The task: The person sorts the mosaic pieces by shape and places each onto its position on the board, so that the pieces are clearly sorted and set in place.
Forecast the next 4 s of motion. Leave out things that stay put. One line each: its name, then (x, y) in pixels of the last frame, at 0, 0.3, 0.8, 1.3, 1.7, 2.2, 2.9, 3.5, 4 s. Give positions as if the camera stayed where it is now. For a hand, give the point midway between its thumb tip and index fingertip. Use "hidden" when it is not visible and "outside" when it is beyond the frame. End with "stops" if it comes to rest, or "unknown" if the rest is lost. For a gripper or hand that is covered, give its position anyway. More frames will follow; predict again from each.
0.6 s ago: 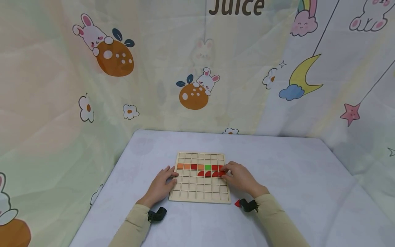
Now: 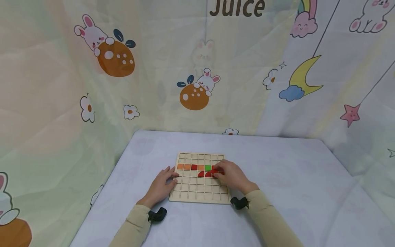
red quarter-circle mosaic piece: (214, 172) (209, 170) (204, 170) (199, 171) (196, 172) stops
right hand: (215, 174) (210, 172) (206, 172) (200, 172) (197, 174) (195, 175) (196, 175) (209, 173) (217, 175)

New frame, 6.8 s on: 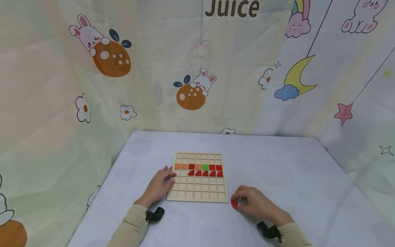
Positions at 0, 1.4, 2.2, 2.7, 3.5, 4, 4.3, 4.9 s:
red quarter-circle mosaic piece: (235, 204) (237, 194) (229, 179) (226, 174) (220, 169) (212, 169) (207, 169) (198, 169)
right hand: (236, 207) (239, 196) (231, 182) (228, 178) (221, 173) (213, 171) (208, 171) (199, 171)

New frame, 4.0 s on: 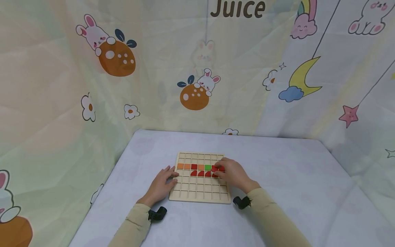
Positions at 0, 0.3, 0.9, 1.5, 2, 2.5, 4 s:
red quarter-circle mosaic piece: (215, 169) (210, 170) (201, 169) (192, 172) (190, 172) stops
right hand: (215, 172) (211, 172) (201, 171) (192, 173) (189, 173) stops

